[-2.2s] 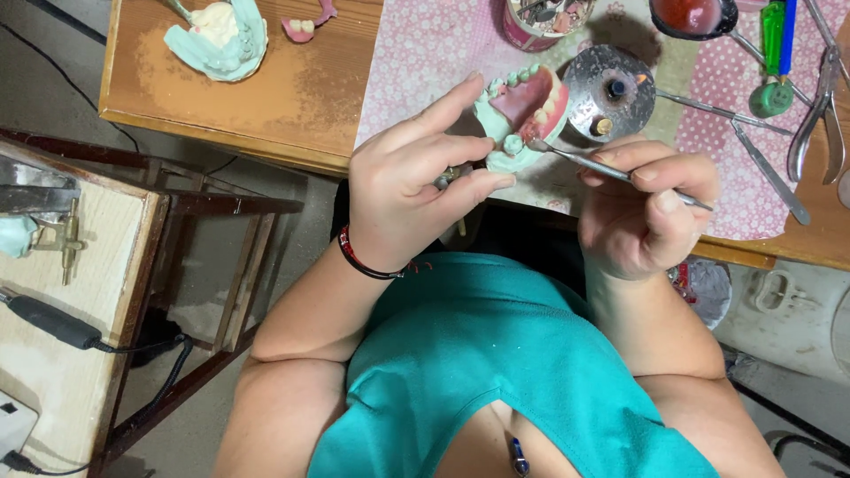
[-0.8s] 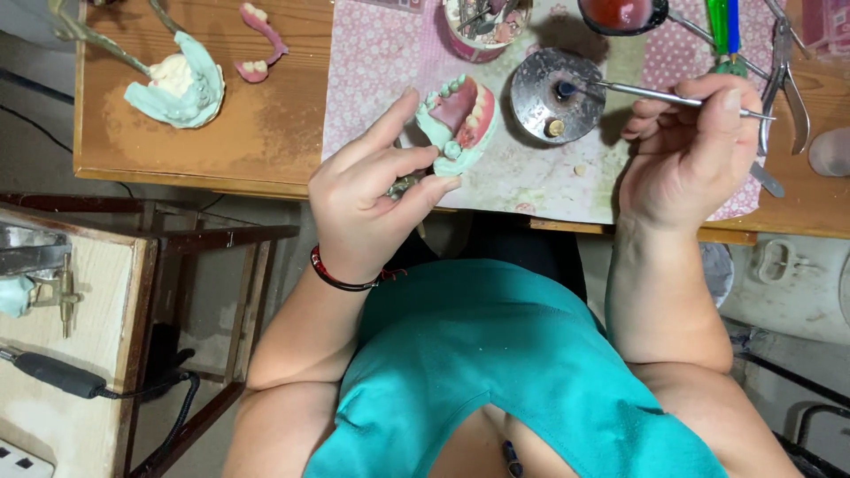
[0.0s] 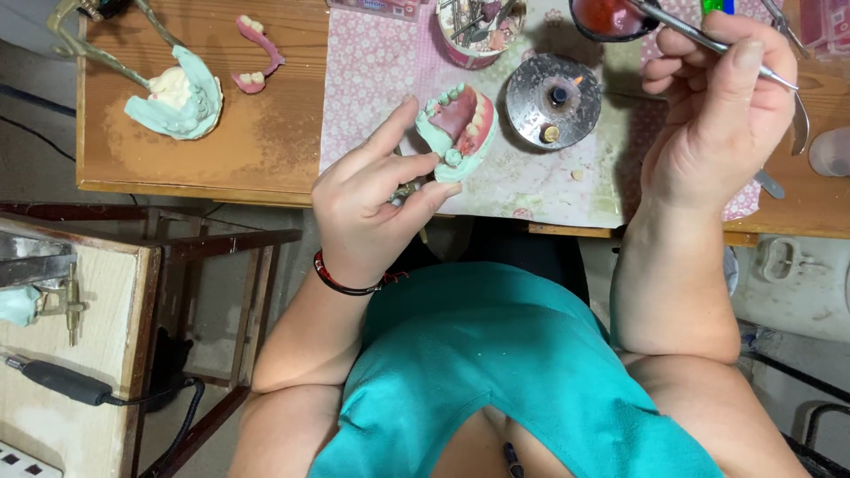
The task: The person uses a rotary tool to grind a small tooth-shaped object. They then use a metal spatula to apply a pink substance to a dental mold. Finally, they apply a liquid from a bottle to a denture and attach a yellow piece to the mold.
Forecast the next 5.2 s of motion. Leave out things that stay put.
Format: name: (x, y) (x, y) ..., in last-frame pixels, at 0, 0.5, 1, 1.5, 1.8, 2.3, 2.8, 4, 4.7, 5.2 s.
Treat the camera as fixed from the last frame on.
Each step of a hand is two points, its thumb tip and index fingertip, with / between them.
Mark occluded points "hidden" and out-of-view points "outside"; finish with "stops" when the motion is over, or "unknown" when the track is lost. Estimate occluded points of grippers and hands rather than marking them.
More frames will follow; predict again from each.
metal wax spatula: (711, 44) (719, 42) (743, 68) (674, 92) (642, 141) (582, 179) (582, 188) stops
left hand: (456, 177)/(435, 164) (458, 181)/(434, 163) (457, 182)/(435, 163) (460, 179)/(439, 163) (463, 180)/(439, 170) (463, 181)/(439, 172) (463, 183)/(438, 173) (463, 184)/(438, 176) stops
right hand: (755, 43)/(722, 27) (780, 50)/(733, 34) (816, 79)/(766, 61) (740, 85)/(690, 83) (703, 138)/(661, 129) (627, 195)/(594, 176) (627, 208)/(596, 184) (625, 203)/(601, 185) (623, 205)/(597, 190) (620, 208)/(595, 193)

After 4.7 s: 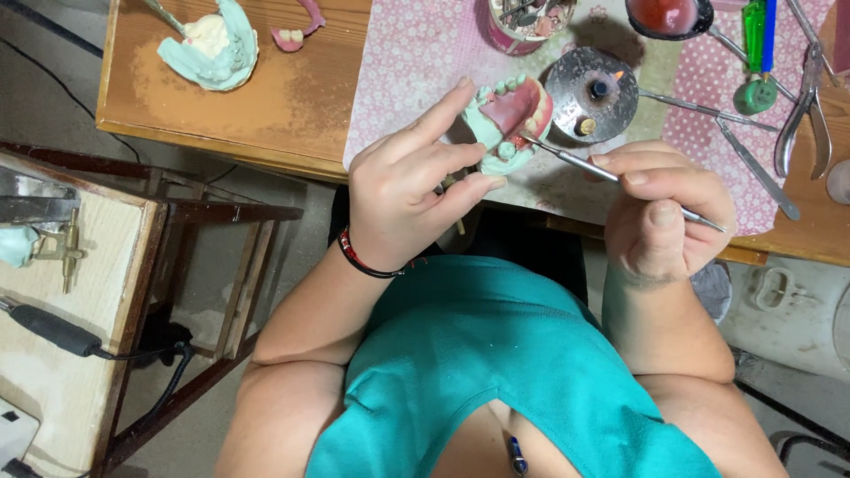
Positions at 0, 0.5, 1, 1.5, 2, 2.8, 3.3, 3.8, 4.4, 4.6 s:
green upper dental cast with pink wax denture and brass mount: (507, 121) (507, 123) (507, 124) (483, 113) (474, 107) (485, 106) (477, 96) stops
metal wax spatula: (619, 181) (620, 183) (630, 182) (779, 92) (789, 123) (825, 119) (710, 121) (743, 62) (691, 117) (668, 119)
round metal alcohol burner: (591, 94) (591, 94) (591, 94) (591, 94) (591, 94) (591, 94) (587, 93) (601, 77) (606, 69) (606, 69)
black ladle of red wax: (668, 15) (668, 15) (668, 15) (668, 15) (668, 15) (668, 15) (668, 15) (675, 2) outside hidden
left hand: (501, 171)/(477, 162) (500, 175)/(477, 163) (500, 173)/(477, 160) (486, 155)/(466, 146) (488, 148)/(460, 140) (492, 149)/(473, 131) (547, 207)/(557, 139) (586, 201)/(557, 109) (541, 173)/(523, 75) (482, 151)/(480, 30)
right hand: (661, 203)/(635, 187) (658, 206)/(632, 190) (671, 206)/(647, 187) (835, 103)/(787, 87) (797, 181)/(797, 116) (764, 150)/(764, 133) (713, 130)/(685, 135) (740, 86)/(704, 102) (697, 125)/(699, 99) (680, 130)/(675, 109)

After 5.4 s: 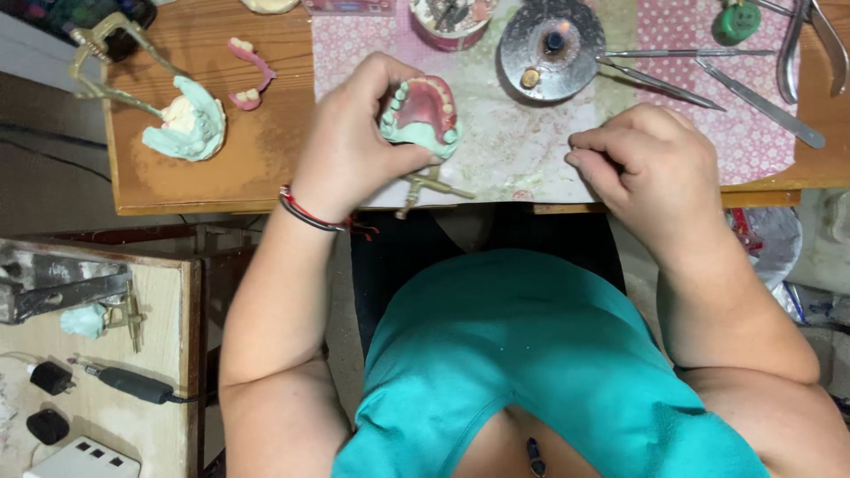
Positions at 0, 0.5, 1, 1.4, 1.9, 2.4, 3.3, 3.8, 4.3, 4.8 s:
green upper dental cast with pink wax denture and brass mount: (420, 116) (407, 109) (392, 120) (388, 126) (386, 129) (389, 130) (395, 114) stops
small artificial tooth: (571, 149) (493, 116) (407, 109) (384, 127) (381, 125) (385, 124) (373, 110) (376, 109) stops
left hand: (433, 157)/(421, 95) (436, 134)/(386, 80) (429, 128)/(363, 91) (423, 134)/(367, 99) (418, 133)/(366, 100) (419, 135)/(369, 101) (422, 125)/(368, 85) (422, 124)/(370, 87) stops
right hand: (570, 148)/(578, 141) (508, 118)/(506, 96) (421, 109)/(432, 86) (398, 128)/(405, 104) (398, 125)/(405, 105) (401, 124)/(406, 107) (384, 103)/(406, 99) (392, 101)/(408, 103) (396, 102)/(415, 110) (397, 104)/(415, 112)

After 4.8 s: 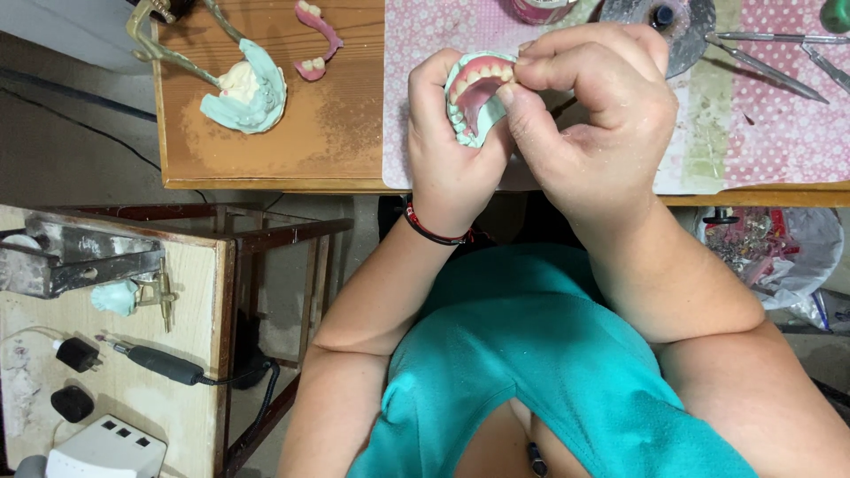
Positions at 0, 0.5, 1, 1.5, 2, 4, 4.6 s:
green upper dental cast with pink wax denture and brass mount: (479, 96) (475, 95) (364, 117) (323, 168) (310, 212) (369, 88) (362, 32)
pink partial denture: (329, 40) (329, 40) (329, 40) (329, 40) (329, 40) hidden (542, 138)
small artificial tooth: (511, 77) (498, 79) (374, 81) (344, 156) (334, 218) hidden hidden
left hand: (510, 99)/(459, 62) (508, 116)/(443, 64) (406, 138)/(337, 85) (368, 187)/(297, 132) (351, 246)/(320, 177) (384, 123)/(328, 61) (338, 90)/(282, 41)
right hand: (506, 74)/(527, 83) (515, 110)/(588, 12) (525, 109)/(547, 52) (516, 105)/(522, 84) (515, 99)/(518, 85) unknown

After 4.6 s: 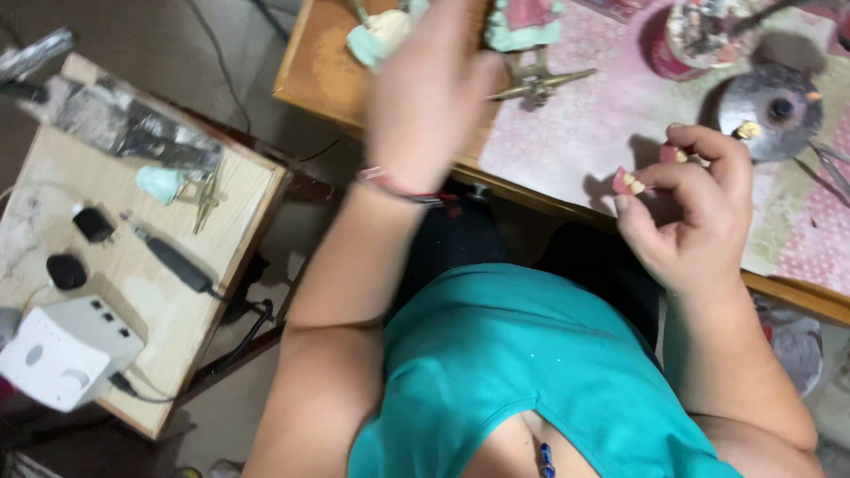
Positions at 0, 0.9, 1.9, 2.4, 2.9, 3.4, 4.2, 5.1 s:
green lower dental cast on brass articulator frame: (385, 35) (625, 160) (646, 157) (638, 157) (633, 157) (641, 168) stops
pink partial denture: (648, 175) (789, 220) (657, 177) (646, 178) (642, 174) (678, 178) (722, 113) (728, 91)
translucent plastic bottle with metal nozzle: hidden hidden hidden hidden hidden outside outside (779, 210)
left hand: (485, 70)/(462, 8) (615, 192)/(596, 137) (637, 206)/(627, 172) (628, 199)/(621, 172) (610, 195)/(621, 172) (642, 171)/(651, 169) (696, 168)/(687, 149) (715, 141)/(697, 132)
right hand: (623, 183)/(641, 176) (752, 216)/(781, 217) (645, 207)/(692, 160) (633, 202)/(666, 160) (631, 209)/(664, 163) (725, 233)/(762, 198) outside (672, 236)/(755, 186)

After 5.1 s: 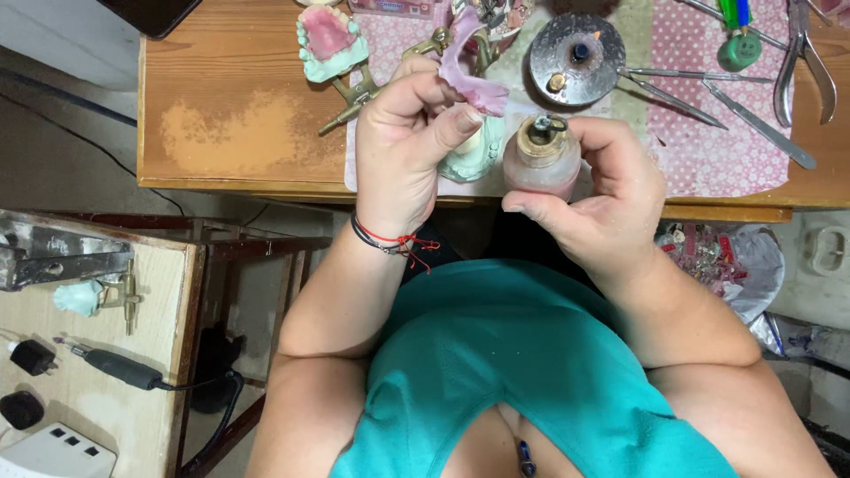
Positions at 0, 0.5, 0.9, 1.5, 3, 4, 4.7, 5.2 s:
pink partial denture: (460, 69) (456, 68) (456, 69) (468, 88) (463, 75) (462, 65) (474, 75) (451, 107)
translucent plastic bottle with metal nozzle: (542, 159) (548, 157) (550, 155) (555, 151) (547, 139) (556, 138) (631, 136) hidden
left hand: (479, 113)/(467, 108) (476, 111)/(473, 96) (475, 111)/(468, 100) (462, 123)/(467, 104) (430, 103)/(385, 83) (416, 96)/(377, 82) (429, 106)/(395, 86) (428, 144)/(405, 115)
right hand: (511, 202)/(564, 134) (517, 196)/(564, 134) (518, 191)/(566, 135) (519, 194)/(574, 119) (513, 171)/(569, 119) (520, 159)/(578, 124) (582, 154)/(647, 116) unknown

